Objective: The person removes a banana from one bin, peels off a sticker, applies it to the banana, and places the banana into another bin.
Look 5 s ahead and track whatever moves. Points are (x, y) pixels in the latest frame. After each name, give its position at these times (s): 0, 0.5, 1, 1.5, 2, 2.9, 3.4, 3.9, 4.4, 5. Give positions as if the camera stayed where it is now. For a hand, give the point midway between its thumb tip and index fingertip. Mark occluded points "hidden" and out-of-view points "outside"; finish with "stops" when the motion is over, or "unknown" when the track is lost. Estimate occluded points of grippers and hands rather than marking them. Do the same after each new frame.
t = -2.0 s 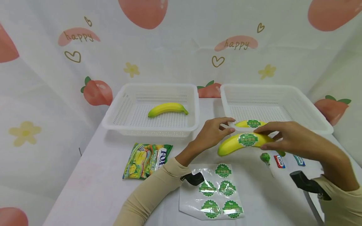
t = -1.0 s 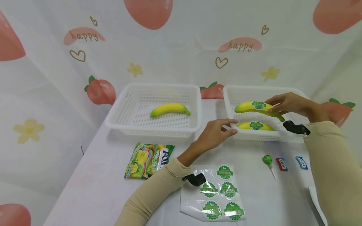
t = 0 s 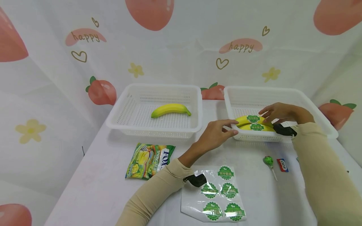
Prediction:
left hand: (238, 129) (238, 129) (238, 129) (233, 134) (186, 132) (168, 131) stops
right hand: (261, 119) (259, 118) (257, 132) (257, 134) (257, 134) (238, 124) (192, 111) (172, 101) (169, 101) (172, 110)

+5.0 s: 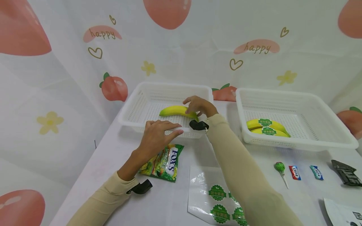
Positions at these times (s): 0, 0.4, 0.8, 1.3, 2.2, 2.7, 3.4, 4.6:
yellow banana: (179, 110) (177, 110) (179, 100) (203, 101) (224, 147) stops
left hand: (179, 130) (180, 130) (180, 130) (180, 130) (180, 130) (180, 130) (213, 170) (218, 175)
right hand: (182, 109) (184, 111) (187, 103) (214, 107) (234, 152) (232, 152) (231, 150) (236, 156)

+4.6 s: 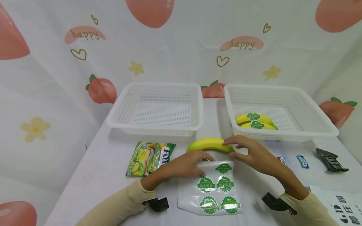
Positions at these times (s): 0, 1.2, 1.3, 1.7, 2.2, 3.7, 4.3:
round green sticker: (223, 168) (224, 160) (224, 160) (219, 161) (215, 148) (211, 146) (211, 147)
left hand: (209, 170) (211, 170) (213, 171) (214, 164) (209, 150) (208, 146) (209, 149)
right hand: (225, 151) (228, 163) (228, 163) (224, 166) (218, 146) (213, 144) (210, 149)

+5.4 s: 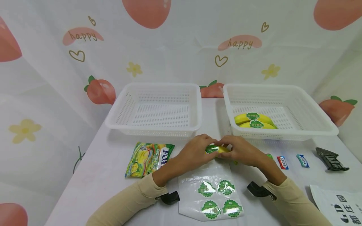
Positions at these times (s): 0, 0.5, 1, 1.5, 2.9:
yellow banana: (213, 149) (213, 152) (220, 152) (264, 126) (253, 108)
round green sticker: (212, 149) (212, 151) (221, 151) (265, 124) (253, 107)
left hand: (217, 149) (237, 126) stops
right hand: (215, 152) (216, 153) (226, 152) (271, 126) (259, 108)

